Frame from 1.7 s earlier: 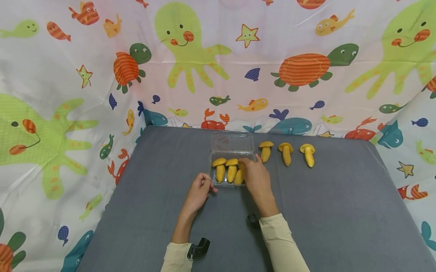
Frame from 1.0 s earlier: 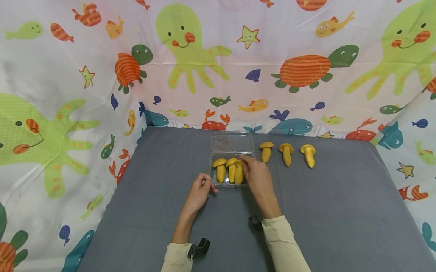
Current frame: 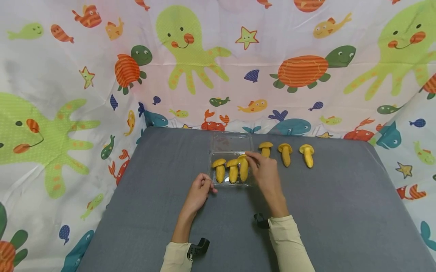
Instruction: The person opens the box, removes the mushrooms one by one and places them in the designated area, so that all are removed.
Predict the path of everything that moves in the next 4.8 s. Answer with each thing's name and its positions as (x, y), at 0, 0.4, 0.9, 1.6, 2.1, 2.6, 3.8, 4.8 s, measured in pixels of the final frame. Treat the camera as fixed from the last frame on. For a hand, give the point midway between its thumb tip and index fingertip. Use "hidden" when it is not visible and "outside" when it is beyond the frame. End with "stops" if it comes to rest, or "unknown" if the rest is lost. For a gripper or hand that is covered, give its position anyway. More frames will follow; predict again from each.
yellow toy mushroom: (244, 167) (253, 164) (266, 163) (268, 169) (269, 172) stops
right hand: (248, 155) (257, 152) (268, 150) (272, 156) (272, 160) (271, 162) (272, 163) (273, 156)

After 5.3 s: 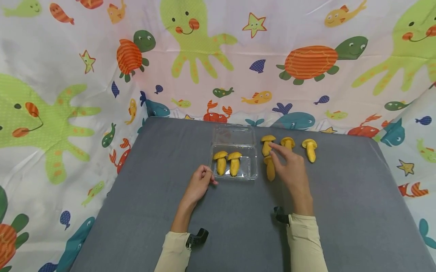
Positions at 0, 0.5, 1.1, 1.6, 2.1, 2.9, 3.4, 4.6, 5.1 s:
yellow toy mushroom: (234, 163) (234, 163) (234, 163) (235, 164) (234, 164) (232, 164) (232, 164) (235, 162) (245, 159)
right hand: (272, 149) (258, 154) (241, 157) (238, 156) (236, 157) (235, 157) (235, 156) (238, 154) (248, 150)

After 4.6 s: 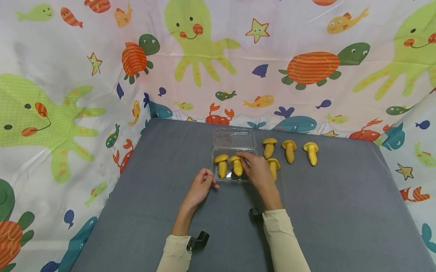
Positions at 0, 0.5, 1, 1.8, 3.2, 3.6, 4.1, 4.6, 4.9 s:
yellow toy mushroom: (237, 165) (247, 162) (258, 158) (285, 159) (293, 172) (292, 172) (292, 175) stops
right hand: (240, 156) (250, 153) (262, 149) (290, 150) (298, 162) (297, 163) (297, 164) (300, 166) (306, 161)

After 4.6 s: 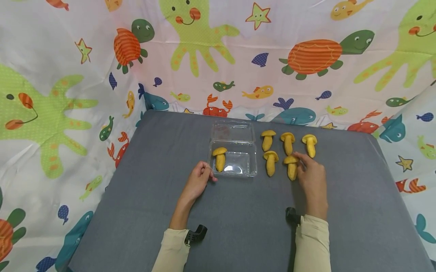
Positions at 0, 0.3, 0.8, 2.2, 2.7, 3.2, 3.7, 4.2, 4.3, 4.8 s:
yellow toy mushroom: (220, 159) (220, 159) (220, 159) (220, 161) (221, 161) (219, 160) (220, 157) (223, 157) (224, 156) (233, 155)
right hand: (299, 158) (305, 153) (286, 141) (222, 154) (221, 152) (221, 152) (225, 152) (227, 151) (228, 149) (236, 147)

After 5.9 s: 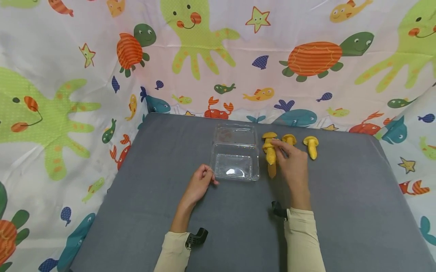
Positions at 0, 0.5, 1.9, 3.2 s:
yellow toy mushroom: (270, 153) (294, 155) (317, 168) (316, 173)
right hand: (274, 144) (298, 146) (321, 158) (326, 164)

